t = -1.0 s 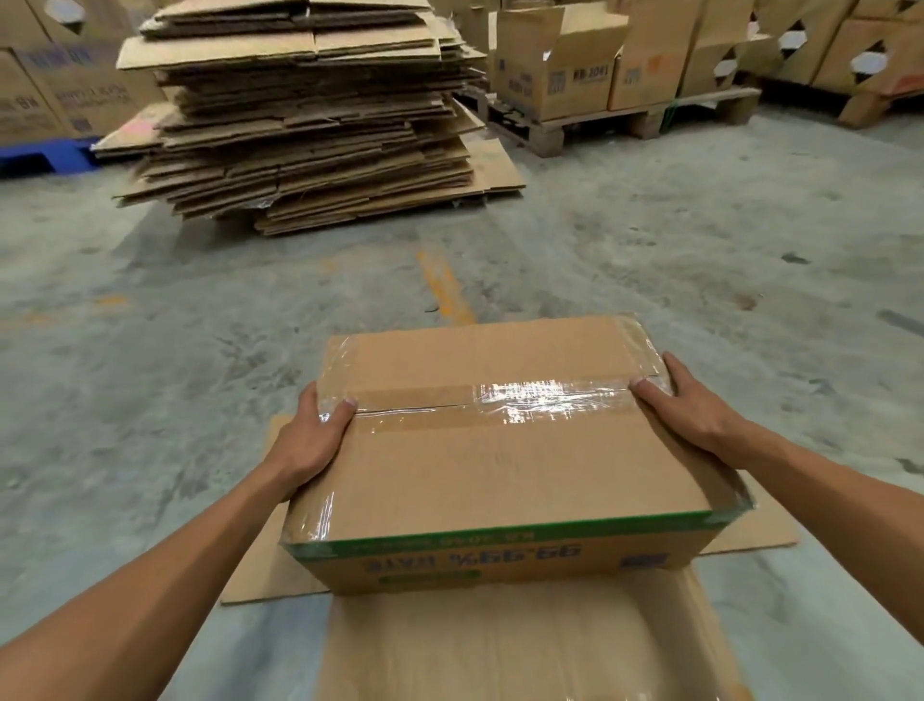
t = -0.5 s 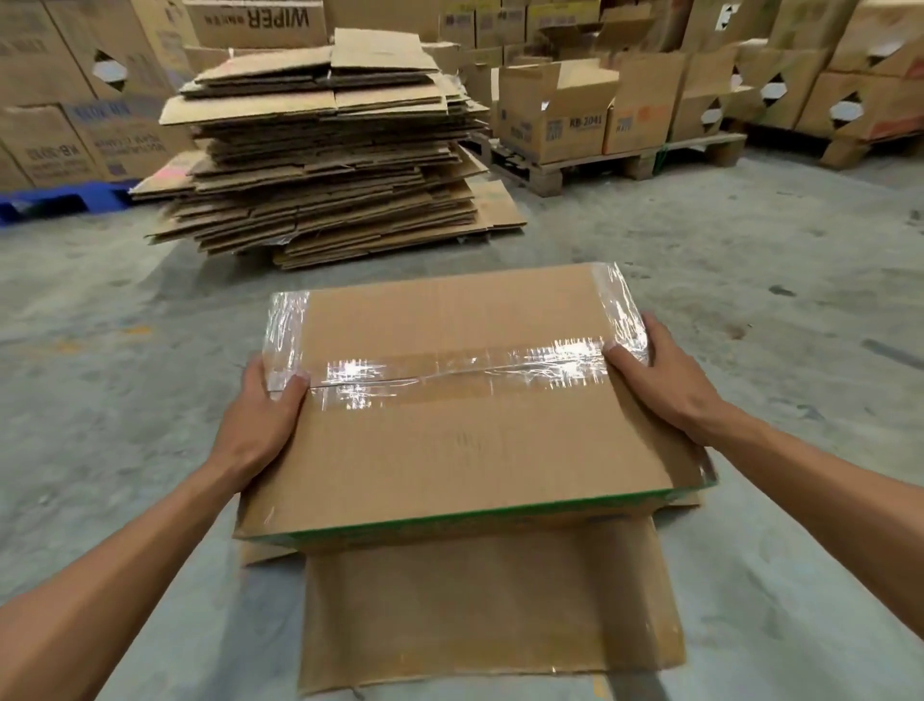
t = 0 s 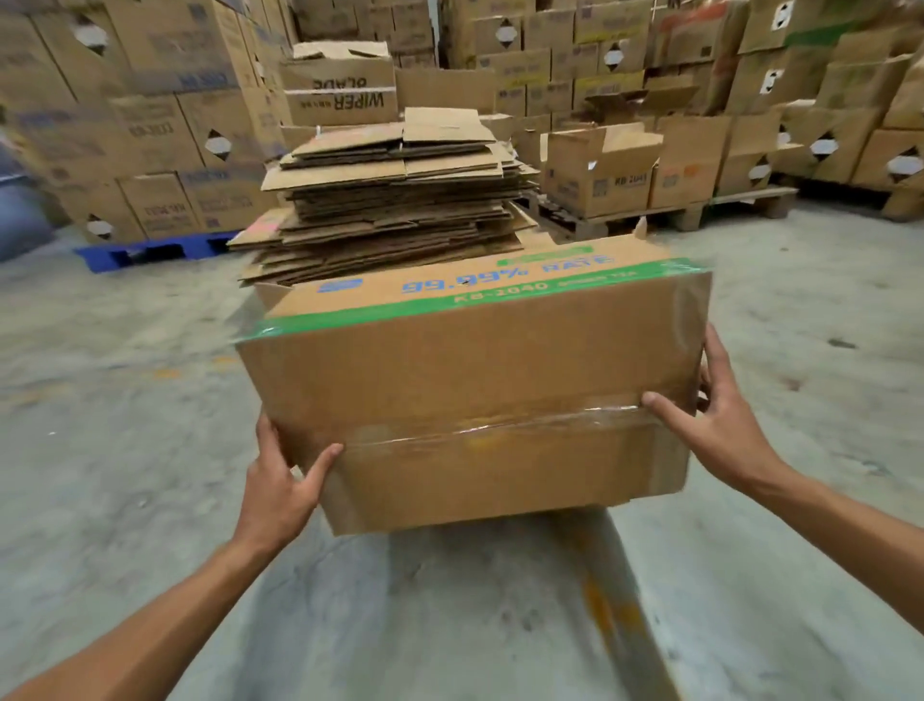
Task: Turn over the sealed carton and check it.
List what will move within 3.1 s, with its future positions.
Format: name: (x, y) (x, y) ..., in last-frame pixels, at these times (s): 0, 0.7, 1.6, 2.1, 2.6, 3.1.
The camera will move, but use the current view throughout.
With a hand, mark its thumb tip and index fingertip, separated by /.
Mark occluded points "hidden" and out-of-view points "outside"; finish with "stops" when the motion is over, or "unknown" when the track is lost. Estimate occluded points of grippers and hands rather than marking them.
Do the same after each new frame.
brown cardboard carton with green stripe: (484, 393) (478, 471) (486, 465) (456, 388) (441, 448) (435, 448)
left hand: (343, 445)/(291, 393) (339, 526)/(302, 488) (334, 405)/(312, 399) (304, 402)/(257, 357) (327, 520)/(285, 495) (327, 516)/(314, 549)
right hand: (641, 398)/(694, 315) (639, 432)/(635, 402) (625, 377)/(624, 358) (605, 377)/(616, 326) (569, 480)/(592, 408) (549, 491)/(578, 467)

